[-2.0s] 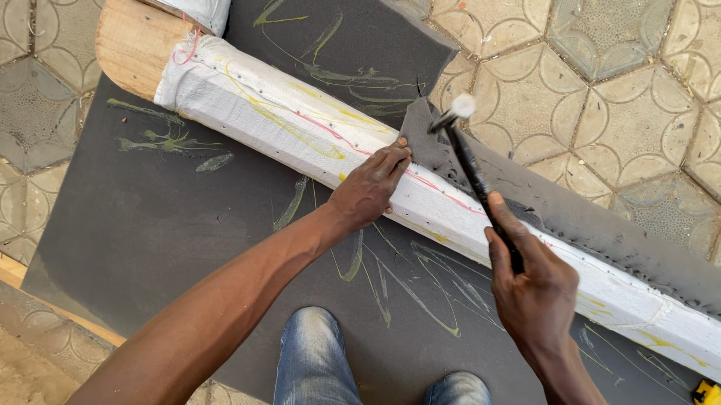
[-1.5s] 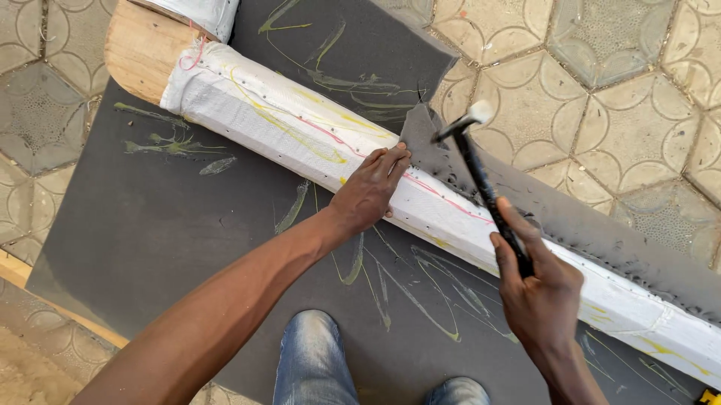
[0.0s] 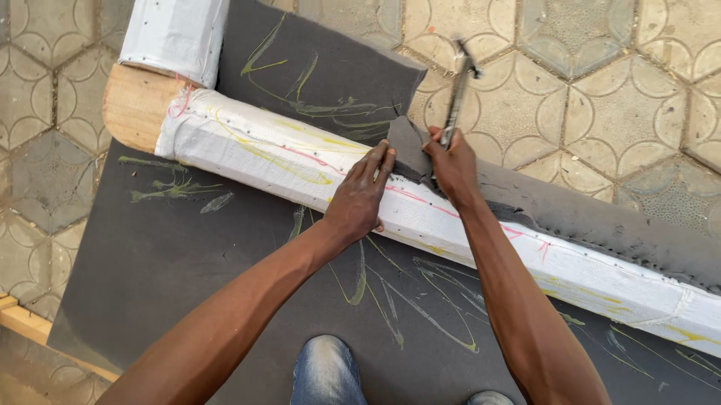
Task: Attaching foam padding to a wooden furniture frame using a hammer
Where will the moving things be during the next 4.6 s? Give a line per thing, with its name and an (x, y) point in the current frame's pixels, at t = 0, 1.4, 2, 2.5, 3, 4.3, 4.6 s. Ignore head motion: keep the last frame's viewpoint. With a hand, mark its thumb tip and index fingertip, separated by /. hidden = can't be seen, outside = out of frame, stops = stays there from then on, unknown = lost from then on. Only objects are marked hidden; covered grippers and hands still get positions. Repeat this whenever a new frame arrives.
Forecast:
black-handled hammer: (457, 96) (434, 95) (435, 95) (555, 162) (559, 152) (558, 150) (612, 201)
long grey foam strip: (569, 216) (568, 217) (599, 224) (621, 240) (628, 244) (711, 238) outside
left hand: (378, 230)/(393, 149) (370, 229)/(399, 147) (369, 234)/(398, 150) (372, 233)/(399, 151) (490, 212)/(503, 190) (457, 258)/(513, 202) (453, 258)/(510, 208)
right hand: (422, 145)/(431, 142) (401, 155)/(421, 152) (407, 147)/(422, 144) (501, 232)/(530, 218) (501, 218)/(533, 215) (517, 212)/(539, 212) (561, 250)/(566, 257)

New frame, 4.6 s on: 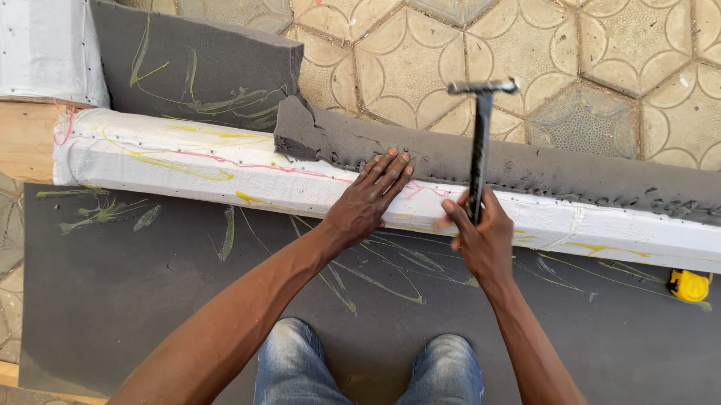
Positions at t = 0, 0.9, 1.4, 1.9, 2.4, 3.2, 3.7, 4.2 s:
black-handled hammer: (480, 146) (459, 197) (509, 192) (507, 244) (477, 220) (436, 189) (452, 203) (642, 359)
left hand: (377, 227)/(411, 170) (388, 200)/(405, 171) (382, 205)/(401, 174) (383, 209)/(402, 170) (372, 209)/(388, 170) (375, 212)/(385, 174) (376, 217)/(384, 181) (369, 221)/(384, 162)
right hand: (444, 201)/(455, 206) (475, 256)/(485, 221) (509, 260)/(531, 231) (543, 328)/(524, 288) (499, 305)/(511, 253) (452, 249)/(457, 215) (468, 271)/(478, 228) outside/(577, 386)

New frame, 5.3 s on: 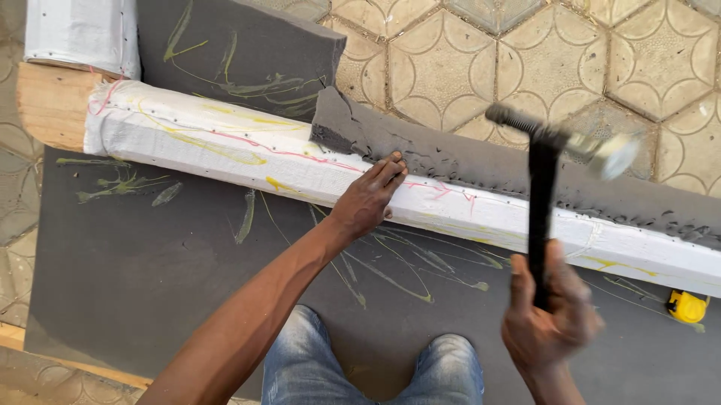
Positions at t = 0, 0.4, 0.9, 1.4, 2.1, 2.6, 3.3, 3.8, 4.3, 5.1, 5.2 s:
black-handled hammer: (542, 202) (476, 209) (489, 83) (478, 96) (477, 84) (469, 85) (470, 105) (476, 109) (481, 98) (496, 104) (494, 100)
wooden furniture frame wrapped in white sacking: (324, 174) (324, 174) (324, 174) (324, 174) (324, 174) (324, 174) (324, 174) (324, 174) (324, 174) (311, 158) (312, 162)
long grey foam strip: (563, 186) (563, 186) (563, 186) (563, 186) (563, 186) (563, 186) (563, 186) (563, 186) (563, 186) (475, 164) (475, 163)
left hand: (387, 206)/(405, 167) (390, 217)/(403, 175) (391, 215)/(397, 172) (408, 167)/(403, 109) (404, 147)/(389, 102) (410, 139)/(390, 96) (407, 138)/(386, 94) (405, 136)/(380, 95) (390, 136)/(370, 97) (80, 35)/(30, 33) (89, 40)/(37, 34)
right hand: (507, 258)/(533, 239) (479, 251)/(490, 234) (489, 122)/(506, 114) (480, 128)/(495, 127) (485, 119)/(501, 108) (484, 115)/(495, 111) (480, 129)/(490, 128) (482, 135)/(494, 136) (486, 126)/(504, 132) (499, 128)/(518, 135) (492, 128)/(510, 136)

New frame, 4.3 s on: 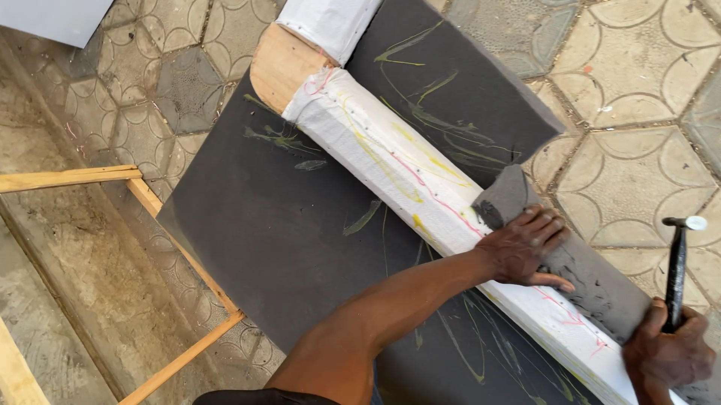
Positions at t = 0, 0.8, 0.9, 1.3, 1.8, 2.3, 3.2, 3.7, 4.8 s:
black-handled hammer: (677, 270) (693, 289) (696, 290) (693, 275) (692, 278) (677, 282) (691, 286) (568, 94) (598, 118)
wooden furniture frame wrapped in white sacking: (464, 236) (464, 230) (465, 233) (471, 214) (467, 211) (462, 211) (469, 204) (467, 171) (431, 144)
long grey foam strip: (603, 290) (598, 284) (596, 275) (593, 244) (602, 251) (608, 255) (612, 259) (599, 192) (642, 264)
left hand: (568, 289)/(567, 232) (343, 39)/(311, 27) (346, 44)/(314, 28) (345, 48)/(324, 36) (350, 41)/(329, 28) (346, 40)/(327, 25) (363, 27)/(329, 14) (370, 16)/(331, 5) (465, 43)/(455, 9)
right hand: (663, 301)/(680, 318) (679, 316)/(698, 337) (672, 316)/(689, 338) (678, 300)/(678, 313) (675, 307)/(680, 325) (664, 304)/(667, 320) (678, 315)/(689, 330) (544, 129)/(559, 144) (539, 147)/(558, 167)

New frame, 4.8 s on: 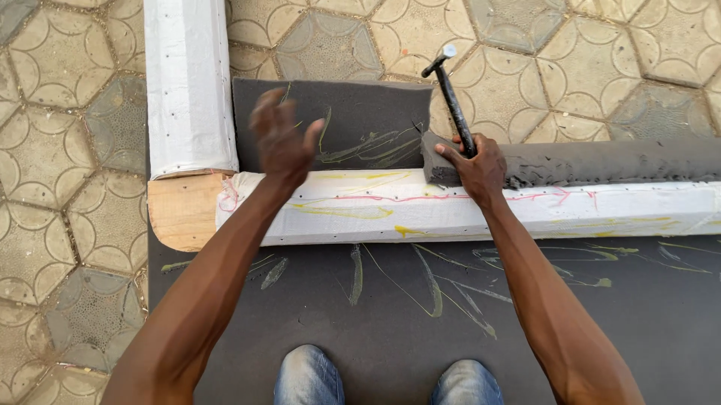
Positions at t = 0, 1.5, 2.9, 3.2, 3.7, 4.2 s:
black-handled hammer: (453, 104) (457, 66) (463, 45) stops
short grey foam piece: (338, 124) (346, 106) (349, 101) (349, 107) stops
long grey foam strip: (608, 161) (459, 133) (454, 111) (458, 115) (460, 123) (466, 124)
left hand: (325, 120)/(298, 103) (421, 141)/(402, 110) (420, 146)/(408, 99) (418, 150)/(407, 97) (418, 163)/(408, 102) (417, 171)/(405, 113)
right hand: (437, 147)/(458, 149) (441, 112)/(456, 118) (452, 85)/(465, 88) (455, 91)/(468, 96) (457, 93)/(472, 101) (459, 92)/(476, 103)

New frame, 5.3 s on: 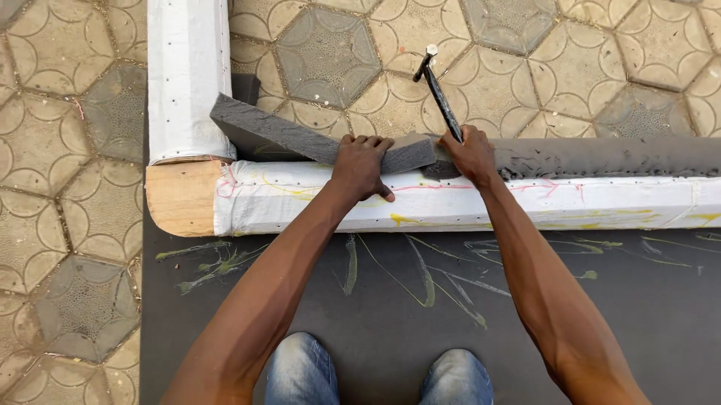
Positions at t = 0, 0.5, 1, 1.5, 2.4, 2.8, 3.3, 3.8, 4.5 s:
black-handled hammer: (440, 99) (492, 122) (441, 103) (436, 113) (429, 112) (439, 105) (422, 113) (386, 112) (383, 124)
short grey foam piece: (315, 144) (317, 145) (319, 145) (319, 149) (313, 140) (311, 139) (315, 138) (321, 151) (327, 159)
long grey foam strip: (603, 158) (608, 153) (611, 153) (604, 151) (592, 150) (586, 149) (575, 150) (534, 169) (527, 173)
left hand: (393, 201)/(393, 142) (393, 200)/(394, 144) (394, 202)/(394, 147) (395, 202)/(393, 154) (388, 189)/(411, 151) (391, 187)/(408, 157) (394, 179)/(410, 151) (391, 168)/(395, 143) (358, 175)/(344, 146)
right hand: (435, 143)/(449, 144) (482, 164)/(478, 176) (430, 178)/(448, 154) (430, 171)/(444, 156) (423, 174)/(441, 156) (426, 169)/(447, 155) (422, 166)/(442, 159) (401, 146)/(415, 149) (393, 156)/(414, 160)

